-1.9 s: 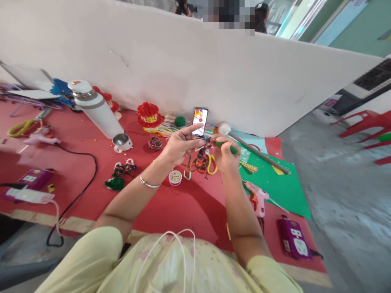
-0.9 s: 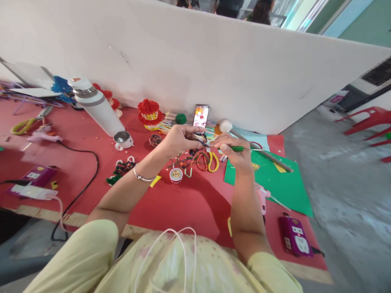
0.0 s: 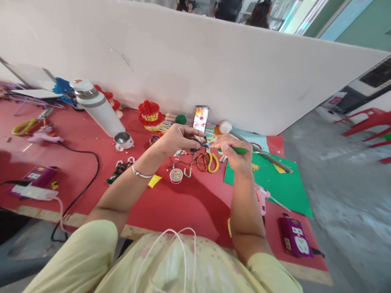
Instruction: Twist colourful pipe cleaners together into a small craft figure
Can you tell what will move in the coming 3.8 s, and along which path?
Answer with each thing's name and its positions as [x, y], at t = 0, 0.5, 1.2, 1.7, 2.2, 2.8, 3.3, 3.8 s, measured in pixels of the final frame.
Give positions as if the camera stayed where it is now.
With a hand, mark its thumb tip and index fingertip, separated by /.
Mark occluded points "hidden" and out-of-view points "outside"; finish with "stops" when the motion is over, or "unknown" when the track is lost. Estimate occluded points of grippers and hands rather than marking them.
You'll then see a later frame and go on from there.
green-handled crochet hook: [232, 149] [224, 148] [216, 153] [225, 150] [234, 152] [222, 151] [228, 151] [234, 153]
left hand: [203, 146]/[206, 137] [207, 139]/[207, 126] [208, 137]/[204, 126] [202, 137]/[201, 131] [201, 148]/[204, 143] [209, 139]/[209, 126] [206, 139]/[207, 131] [201, 142]/[205, 135]
right hand: [219, 145]/[212, 148] [212, 144]/[208, 137] [204, 145]/[204, 138] [211, 152]/[210, 140] [221, 153]/[215, 149] [209, 146]/[207, 138] [213, 151]/[212, 141] [217, 155]/[213, 146]

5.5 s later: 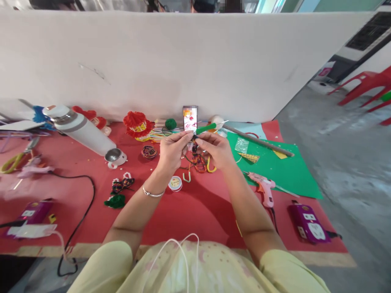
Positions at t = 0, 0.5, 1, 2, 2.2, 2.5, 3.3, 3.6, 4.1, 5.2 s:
green-handled crochet hook: [206, 129] [202, 132] [203, 132] [203, 134] [203, 134] [203, 134] [211, 152] [215, 155] [222, 151] [219, 152]
multicoloured crocheted yarn piece: [195, 146] [191, 146] [191, 146] [190, 147] [190, 147] [192, 147] [190, 149] [192, 149] [190, 162] [184, 166]
left hand: [194, 133]/[193, 132] [191, 135]/[189, 134] [192, 135]/[190, 135] [191, 135]/[190, 136] [191, 134]/[190, 136] [192, 135]/[191, 136] [195, 147]/[191, 132] [193, 145]/[192, 137] [193, 157]/[195, 150] [188, 158]/[191, 154]
right hand: [196, 139]/[197, 139] [194, 140]/[195, 141] [193, 139]/[194, 141] [193, 138]/[193, 142] [193, 138]/[193, 142] [195, 136]/[194, 140] [198, 147]/[191, 141] [205, 149]/[197, 142] [212, 151]/[204, 149] [207, 149]/[201, 148]

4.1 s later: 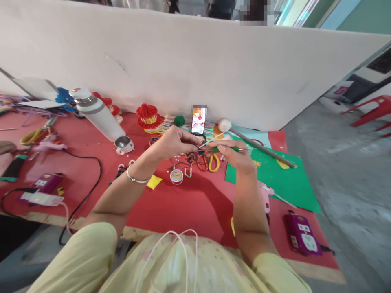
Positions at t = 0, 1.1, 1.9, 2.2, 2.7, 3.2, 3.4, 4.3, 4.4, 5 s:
green-handled crochet hook: [227, 148] [225, 149] [216, 149] [219, 149] [222, 149] [225, 150] [227, 152] [228, 148] [229, 147] [226, 153]
multicoloured crocheted yarn piece: [195, 155] [190, 158] [190, 150] [190, 148] [199, 148] [190, 152] [190, 153] [199, 152] [191, 152] [188, 154]
left hand: [199, 151]/[202, 144] [194, 151]/[197, 148] [198, 143]/[200, 136] [200, 137]/[199, 129] [201, 138]/[202, 133] [195, 144]/[198, 140] [194, 146]/[197, 143] [198, 143]/[200, 138] [196, 144]/[198, 140] [190, 151]/[197, 151]
right hand: [218, 147]/[211, 145] [214, 145]/[208, 144] [202, 147]/[201, 142] [206, 145]/[204, 140] [205, 147]/[203, 141] [210, 150]/[209, 145] [212, 152]/[210, 148] [210, 145]/[207, 140] [212, 146]/[210, 141] [212, 156]/[210, 151]

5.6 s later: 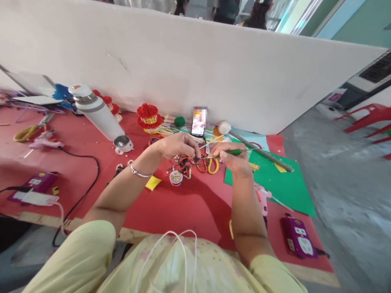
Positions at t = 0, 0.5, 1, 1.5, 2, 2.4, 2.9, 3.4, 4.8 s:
green-handled crochet hook: [230, 153] [223, 144] [226, 143] [226, 143] [225, 143] [226, 145] [227, 143] [225, 144] [225, 146]
multicoloured crocheted yarn piece: [187, 162] [195, 151] [194, 151] [196, 148] [195, 148] [194, 148] [194, 146] [194, 155] [196, 160]
left hand: [193, 157]/[198, 159] [198, 146]/[202, 144] [203, 142]/[201, 141] [203, 139]/[201, 137] [204, 136]/[201, 138] [201, 135]/[201, 136] [194, 130]/[194, 136] [198, 145]/[199, 141] [201, 156]/[194, 155]
right hand: [220, 153]/[215, 154] [217, 138]/[215, 139] [219, 135]/[217, 136] [219, 133]/[215, 135] [218, 133]/[216, 134] [214, 138]/[214, 136] [219, 135]/[217, 134] [215, 137]/[214, 140] [213, 145]/[210, 147]

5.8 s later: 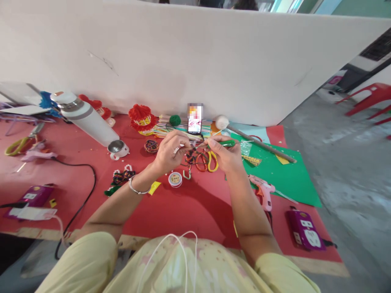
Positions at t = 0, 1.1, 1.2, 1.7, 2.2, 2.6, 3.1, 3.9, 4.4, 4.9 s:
green-handled crochet hook: [224, 144] [218, 156] [215, 162] [227, 148] [233, 147] [218, 150] [214, 151] [231, 152] [222, 149] [218, 149]
left hand: [192, 147]/[188, 150] [192, 135]/[192, 134] [191, 135]/[192, 135] [192, 138]/[193, 140] [194, 137]/[192, 140] [198, 142]/[198, 141] [197, 147]/[198, 145] [196, 143]/[192, 138] stops
right hand: [207, 139]/[206, 142] [199, 148]/[197, 143] [198, 149]/[195, 145] [211, 143]/[206, 141] [226, 137]/[213, 143] [204, 145]/[201, 141] [205, 146]/[199, 145] [244, 146]/[213, 142] [218, 148]/[206, 140] [210, 146]/[203, 142]

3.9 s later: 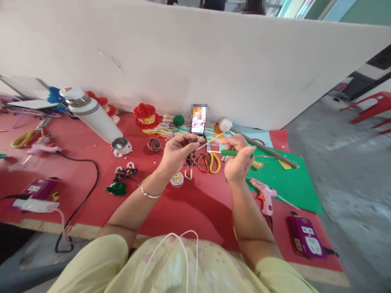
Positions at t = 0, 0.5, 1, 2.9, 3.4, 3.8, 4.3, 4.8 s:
green-handled crochet hook: [235, 154] [227, 151] [223, 150] [222, 137] [226, 137] [224, 139] [238, 132] [238, 135]
multicoloured crocheted yarn piece: [191, 157] [192, 156] [192, 156] [214, 148] [227, 152] [225, 155] [236, 150] [239, 154]
left hand: [201, 144]/[197, 139] [198, 142]/[197, 137] [199, 142]/[198, 138] [188, 131]/[193, 117] [194, 136]/[188, 110] [164, 123]/[182, 110] [170, 131]/[167, 128] [186, 119]/[207, 119]
right hand: [249, 148]/[218, 143] [223, 149]/[211, 141] [214, 147]/[208, 143] [232, 127]/[214, 132] [238, 128]/[218, 132] [239, 127]/[216, 133] [252, 121]/[231, 122] [251, 125]/[231, 132]

